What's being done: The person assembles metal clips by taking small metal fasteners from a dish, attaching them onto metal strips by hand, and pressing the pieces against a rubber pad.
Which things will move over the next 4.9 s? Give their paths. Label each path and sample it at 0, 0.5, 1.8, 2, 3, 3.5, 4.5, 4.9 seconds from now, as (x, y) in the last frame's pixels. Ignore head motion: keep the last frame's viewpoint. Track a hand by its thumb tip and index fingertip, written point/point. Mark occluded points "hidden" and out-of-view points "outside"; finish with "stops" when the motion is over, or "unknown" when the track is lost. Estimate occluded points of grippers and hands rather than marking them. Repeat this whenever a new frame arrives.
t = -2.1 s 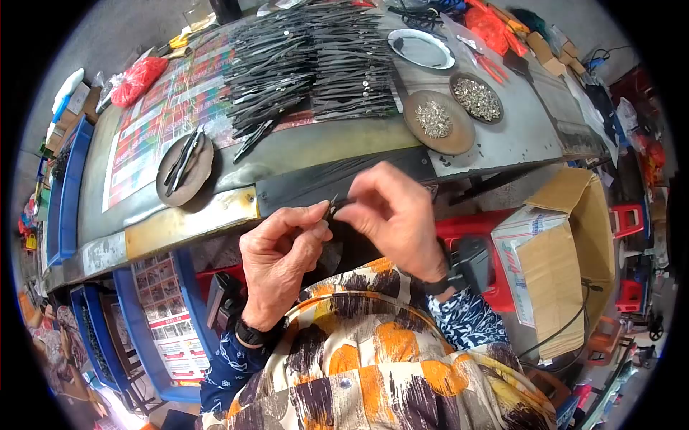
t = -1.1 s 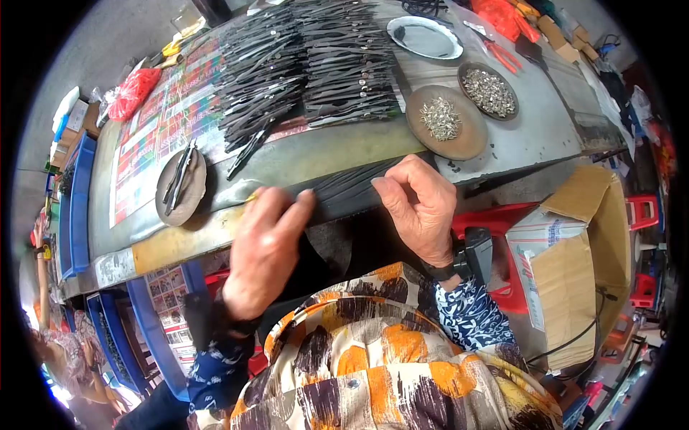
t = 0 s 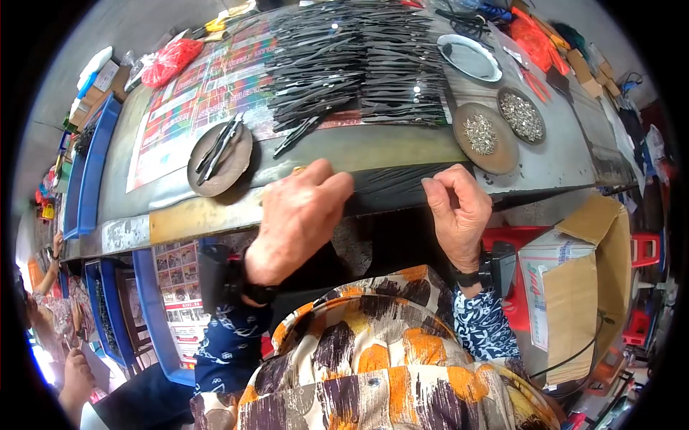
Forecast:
dark metal clip strip: hidden hidden (312, 125) (316, 128) (356, 160) (385, 207) (384, 219) (391, 222)
left hand: (337, 198)/(337, 196) (235, 157)/(237, 141) (301, 136)/(301, 125) (304, 139)/(303, 133) (350, 175)/(349, 168) (378, 226)/(385, 201) (376, 242)/(383, 208) (385, 242)/(390, 207)
right hand: (422, 179)/(435, 185) (423, 182)/(436, 189) (479, 172)/(490, 155) (480, 171)/(489, 155) (494, 163)/(502, 159) (426, 210)/(426, 200) (401, 217)/(411, 204) (398, 216)/(397, 202)

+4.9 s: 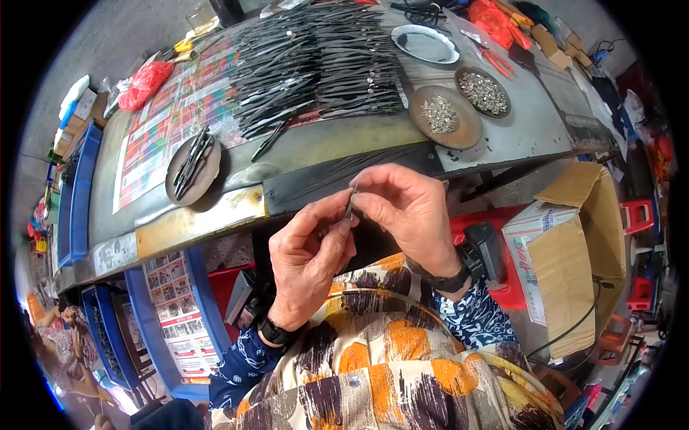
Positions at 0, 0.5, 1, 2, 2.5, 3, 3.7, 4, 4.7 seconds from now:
dark metal clip strip: (350, 204) (367, 185) (358, 177) (361, 189) (368, 194) (368, 201) (327, 207) (294, 214) (281, 218)
left hand: (347, 225)/(348, 190) (353, 203)/(362, 179) (349, 195)/(354, 179) (351, 204)/(361, 185) (361, 210)/(367, 193) (362, 214)/(367, 198) (323, 232)/(326, 215) (282, 238)/(283, 220) (278, 242)/(279, 219)
right hand: (355, 198)/(353, 185) (423, 166)/(423, 161) (486, 117)/(489, 107) (497, 120)/(500, 118) (526, 160)/(529, 160) (532, 167)/(535, 167) (399, 205)/(400, 202) (321, 219)/(317, 214) (291, 228)/(289, 216)

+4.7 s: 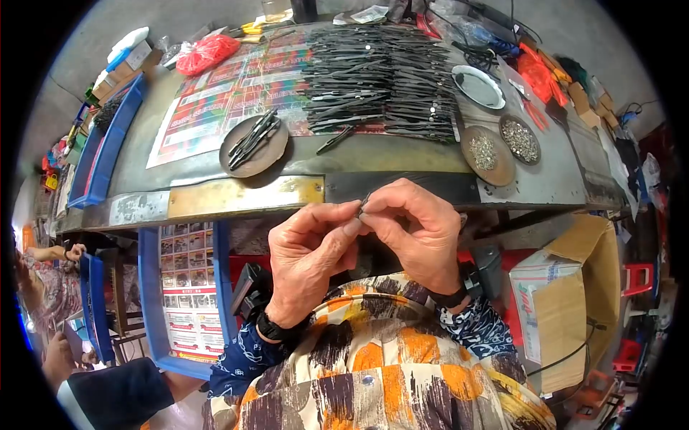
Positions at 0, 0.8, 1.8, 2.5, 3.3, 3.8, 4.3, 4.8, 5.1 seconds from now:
dark metal clip strip: (361, 206) (372, 212) (363, 193) (367, 195) (336, 190) (392, 171) (380, 175) (362, 178) (349, 180)
left hand: (352, 226)/(357, 206) (354, 227)/(364, 212) (352, 214)/(357, 192) (354, 214)/(361, 194) (323, 205)/(335, 193) (376, 185)/(388, 173) (361, 183)/(373, 173) (345, 193)/(349, 191) (344, 186)/(344, 186)
right hand: (367, 217)/(370, 206) (383, 221)/(394, 188) (364, 206)/(374, 189) (390, 158)/(405, 127) (404, 174)/(414, 157) (409, 175)/(417, 161) (408, 176)/(416, 163) (408, 176)/(413, 166) (387, 196)/(393, 188)

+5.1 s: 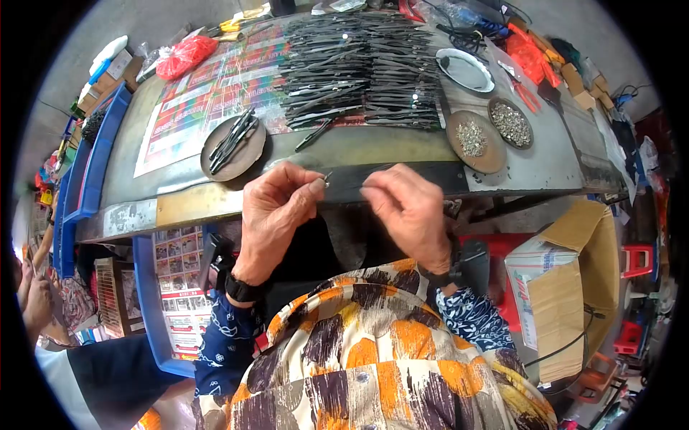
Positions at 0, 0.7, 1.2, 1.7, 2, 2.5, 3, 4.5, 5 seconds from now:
dark metal clip strip: (325, 178) (344, 189) (244, 120) hidden hidden hidden hidden hidden hidden
dark metal clip strip: (313, 135) (313, 135) (313, 135) (313, 135) (325, 126) (337, 143) (353, 167) (359, 186) (371, 168)
left hand: (319, 185)/(320, 185) (334, 209)/(337, 198) (245, 134)/(248, 127) (254, 124)/(259, 112) (322, 132)/(321, 122) (313, 132)/(315, 128) (340, 189)/(345, 175) (358, 214)/(358, 182) (364, 189)/(374, 166)
right hand: (365, 192)/(372, 183) (340, 195)/(352, 195) (444, 154)/(450, 152) (480, 174)/(482, 160) (480, 170)/(481, 163) (445, 165)/(451, 161) (393, 174)/(389, 162) (373, 180)/(369, 170) (508, 134)/(507, 130)

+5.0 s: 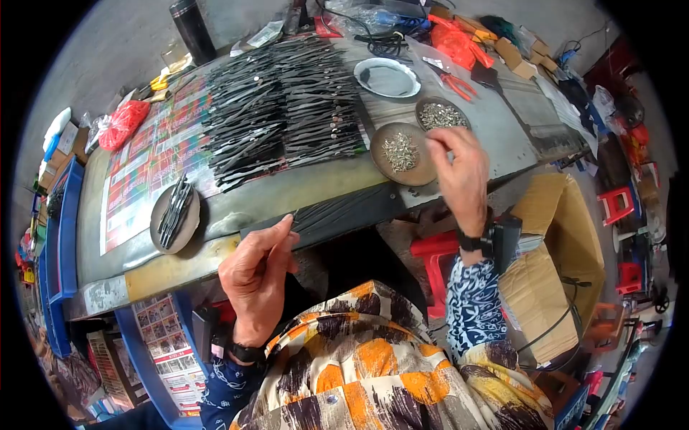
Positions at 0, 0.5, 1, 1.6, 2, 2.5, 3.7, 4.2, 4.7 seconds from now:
dark metal clip strip: (293, 218) (301, 216) (298, 232) (287, 253) (289, 248) (289, 250) (288, 251) (281, 243) (282, 244)
left hand: (288, 243)/(291, 220) (297, 237)/(298, 220) (287, 258)/(287, 236) (276, 273)/(278, 250) (275, 273)/(277, 252) (279, 276)/(279, 258) (275, 271)/(279, 260) (269, 267)/(271, 250) (271, 269)/(271, 252)
right hand: (433, 141)/(432, 136) (447, 147)/(448, 137) (361, 201)/(359, 194) (289, 257)/(288, 252) (294, 261)/(297, 237) (296, 263)/(294, 250) (283, 261)/(287, 251) (281, 252)/(282, 242) (278, 256)/(283, 244)

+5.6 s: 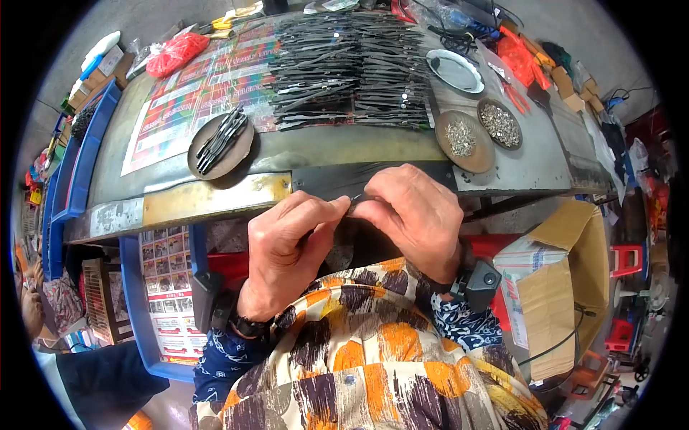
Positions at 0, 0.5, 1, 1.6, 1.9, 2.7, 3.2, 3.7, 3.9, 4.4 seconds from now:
dark metal clip strip: (354, 201) (343, 199) (344, 195) (344, 195) (323, 179) (340, 167) (369, 167) (266, 133) (231, 124) (239, 118)
left hand: (327, 220)/(342, 205) (326, 222)/(336, 197) (327, 219)/(336, 197) (327, 222)/(336, 198) (305, 196)/(318, 183) (335, 179)/(343, 158) (350, 179)/(350, 176) (269, 176)/(268, 172) (223, 146)/(225, 133) (228, 135)/(232, 122)
right hand: (365, 209)/(371, 184) (351, 207)/(353, 192) (343, 206)/(354, 178) (368, 165)/(384, 131) (385, 163)/(396, 145) (389, 165)/(397, 153) (389, 165)/(394, 155) (388, 170)/(393, 160) (397, 172)/(402, 166) (464, 167)/(471, 154)

